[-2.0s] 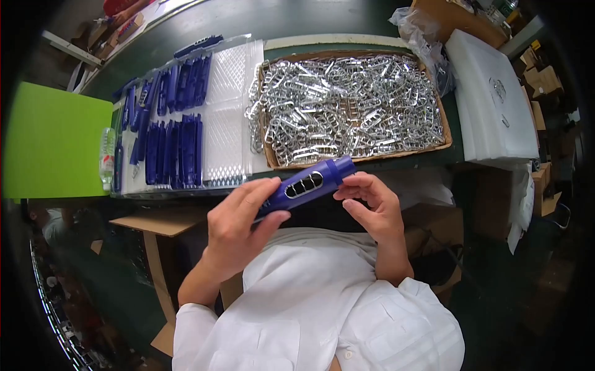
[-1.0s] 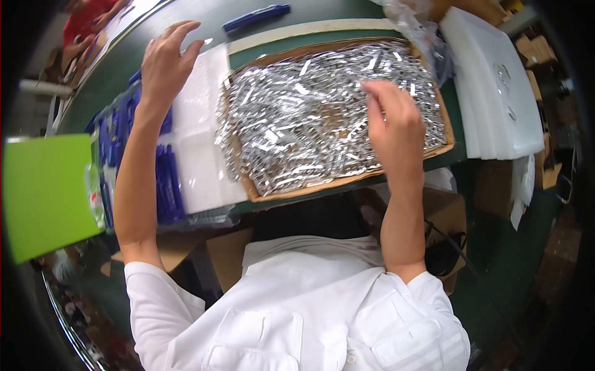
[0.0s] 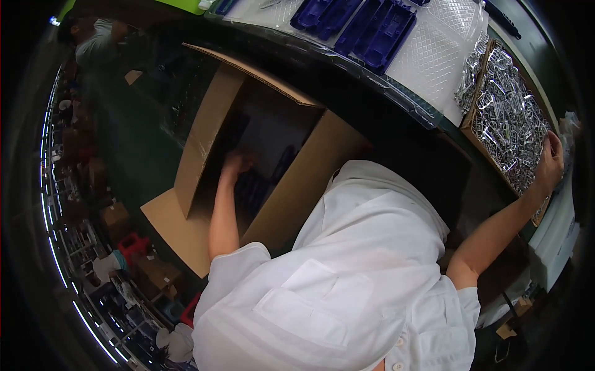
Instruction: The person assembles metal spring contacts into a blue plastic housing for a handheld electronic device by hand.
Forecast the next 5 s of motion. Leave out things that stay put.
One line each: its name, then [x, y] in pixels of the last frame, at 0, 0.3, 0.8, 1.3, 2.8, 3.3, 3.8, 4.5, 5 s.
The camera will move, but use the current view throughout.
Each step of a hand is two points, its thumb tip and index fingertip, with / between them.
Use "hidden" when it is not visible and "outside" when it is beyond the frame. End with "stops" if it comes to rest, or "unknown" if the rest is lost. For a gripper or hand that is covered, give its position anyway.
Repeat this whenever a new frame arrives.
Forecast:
blue plastic housing: hidden hidden hidden [333, 193] [459, 212] [464, 210] [463, 196] [477, 254] [485, 253]
chrome metal insert: hidden hidden [548, 149] [517, 167] [466, 214] [465, 213] [463, 198] [479, 256] [488, 256]
left hand: [244, 153]/[249, 154] [250, 145]/[246, 141] [239, 146]/[243, 143] [326, 201]/[338, 161] [439, 214]/[460, 207] [459, 215]/[456, 215] [457, 196]/[450, 203] [452, 249]/[484, 243] [463, 252]/[494, 246]
right hand: [546, 136]/[548, 129] [553, 151]/[557, 145] [555, 158]/[560, 153] [527, 171]/[531, 162] [474, 210]/[479, 212] [470, 209]/[484, 196] [471, 196]/[481, 187] [472, 270]/[506, 239] [481, 269]/[507, 238]

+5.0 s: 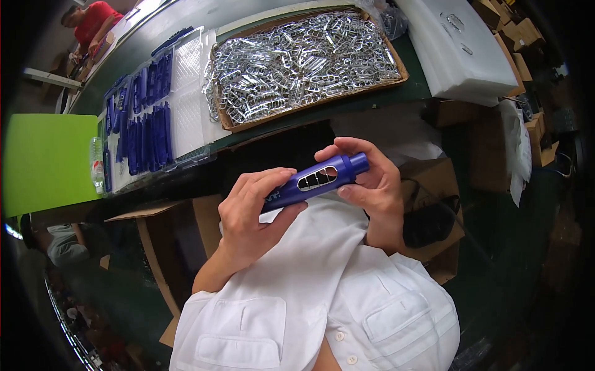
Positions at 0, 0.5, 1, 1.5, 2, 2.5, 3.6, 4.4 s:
blue plastic housing: [311, 182] [317, 144] outside [229, 16] stops
chrome metal insert: [317, 179] [321, 141] outside [234, 12] stops
left hand: [301, 202]/[291, 172] [309, 173]/[298, 137] [224, 7]/outside [219, 13]/outside [179, 253]/[178, 248] [205, 245]/[206, 244] [157, 252]/[152, 247] [255, 164]/[270, 149]
right hand: [338, 193]/[335, 138] [342, 153]/[332, 103] [346, 116]/[345, 89] [343, 95]/[346, 75] [335, 64]/[332, 62] [335, 42]/[338, 40] [348, 57]/[347, 51] [365, 72]/[364, 67]

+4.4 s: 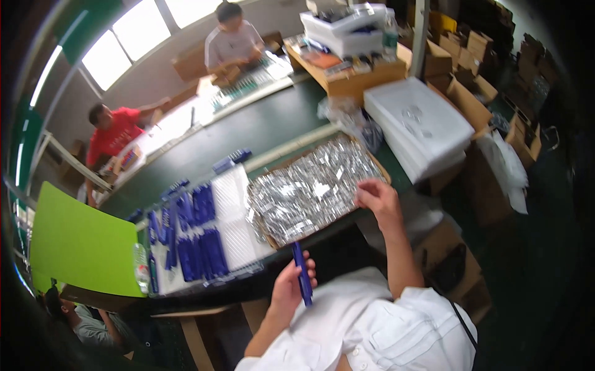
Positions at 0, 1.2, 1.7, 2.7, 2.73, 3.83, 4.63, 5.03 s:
blue plastic housing: [302, 274] [309, 271] [289, 259] [314, 271] [314, 272] [317, 266] stops
left hand: [299, 266]/[307, 255] [309, 282]/[308, 260] [286, 272]/[284, 250] [313, 285]/[322, 263] [313, 285]/[322, 264] [317, 273]/[324, 273] [317, 274]/[319, 269] [316, 273]/[317, 267]
right hand: [360, 190]/[359, 186] [320, 254]/[318, 254] [319, 247]/[316, 245] [319, 258]/[320, 254] [320, 258]/[320, 253] [320, 262]/[321, 244] [323, 259]/[323, 240] [322, 264]/[321, 256]

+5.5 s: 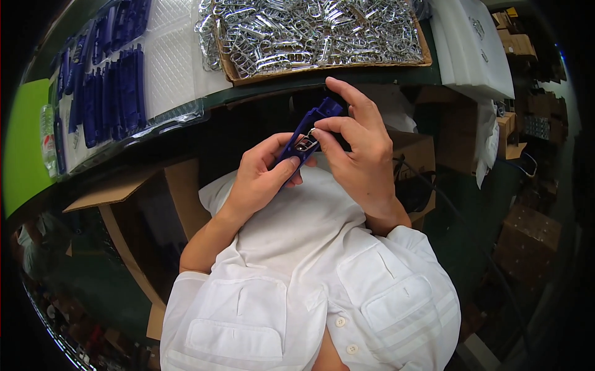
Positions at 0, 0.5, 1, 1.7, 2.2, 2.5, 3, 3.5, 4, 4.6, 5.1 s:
blue plastic housing: [303, 142] [301, 144] [305, 136] [302, 125] [307, 127] [306, 127] [298, 124] [304, 141] [326, 165] [339, 179] [339, 198]
chrome metal insert: [305, 142] [302, 145] [305, 138] [301, 126] [306, 131] [304, 130] [297, 126] [311, 131] [331, 159] [345, 175] [342, 197]
left hand: [296, 159]/[305, 138] [295, 161]/[306, 140] [299, 148]/[304, 142] [295, 136]/[301, 143] [298, 134]/[302, 136] [296, 135]/[300, 138] [288, 131]/[289, 131] [285, 137]/[308, 137] [310, 190]/[311, 151] [318, 202]/[323, 176] [323, 211]/[332, 184]
right hand: [323, 130]/[325, 124] [319, 130]/[323, 129] [323, 122]/[340, 92] [309, 122]/[321, 99] [314, 123]/[322, 100] [310, 125]/[311, 109] [303, 116]/[304, 107] [321, 116]/[320, 99] [364, 163]/[355, 121] [381, 176]/[363, 136] [372, 198]/[368, 159]

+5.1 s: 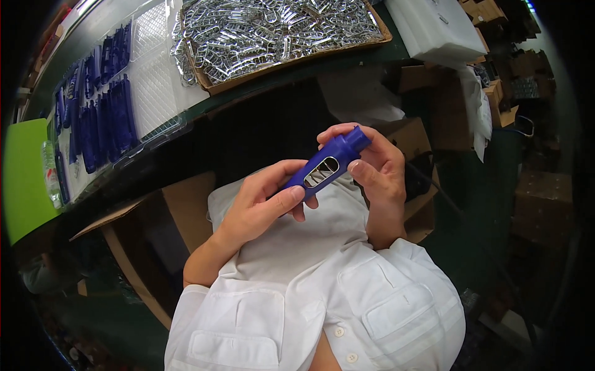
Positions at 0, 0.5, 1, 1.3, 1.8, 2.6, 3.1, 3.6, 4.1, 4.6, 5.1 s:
blue plastic housing: [318, 173] [304, 166] [277, 152] [262, 134] [267, 114] [294, 107] outside outside outside stops
chrome metal insert: [322, 172] [303, 165] [274, 141] [256, 124] [267, 101] [299, 99] [234, 7] outside hidden hidden hidden
left hand: [304, 189]/[313, 166] [291, 173]/[303, 168] [249, 163]/[275, 139] [235, 152]/[258, 124] [243, 164]/[230, 119] [284, 115]/[277, 114] [189, 12]/outside outside [85, 132]/[86, 119] [186, 278]/[186, 275] [176, 261]/[171, 262]
right hand: [350, 164]/[338, 129] [330, 152]/[314, 124] [297, 118]/[282, 102] [275, 95]/[260, 88] [292, 79]/[274, 65] [331, 79]/[310, 69] [329, 81]/[322, 57] [351, 85]/[348, 66] [298, 17]/[292, 8] [292, 9]/[292, 5] [299, 6]/[303, 1]

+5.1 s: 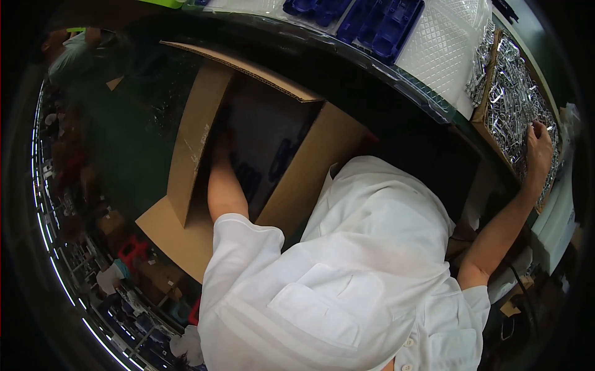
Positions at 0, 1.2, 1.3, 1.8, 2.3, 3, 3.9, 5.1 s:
blue plastic housing: hidden [243, 166] [248, 172] [445, 180] [493, 223] [481, 215] [480, 210] [490, 226]
chrome metal insert: hidden [541, 157] [541, 167] [537, 217] [506, 232] [489, 217] [479, 209] [494, 229]
left hand: [231, 140]/[224, 136] [238, 152]/[244, 142] [243, 156]/[251, 145] [437, 172]/[449, 176] [471, 223]/[484, 211] [464, 219]/[477, 211] [471, 208]/[469, 214] [467, 233]/[492, 210]
right hand: [534, 125]/[537, 122] [546, 160]/[547, 151] [546, 168]/[547, 159] [536, 220]/[545, 214] [509, 236]/[520, 236] [497, 217]/[503, 222] [487, 210]/[502, 207] [495, 226]/[517, 223]

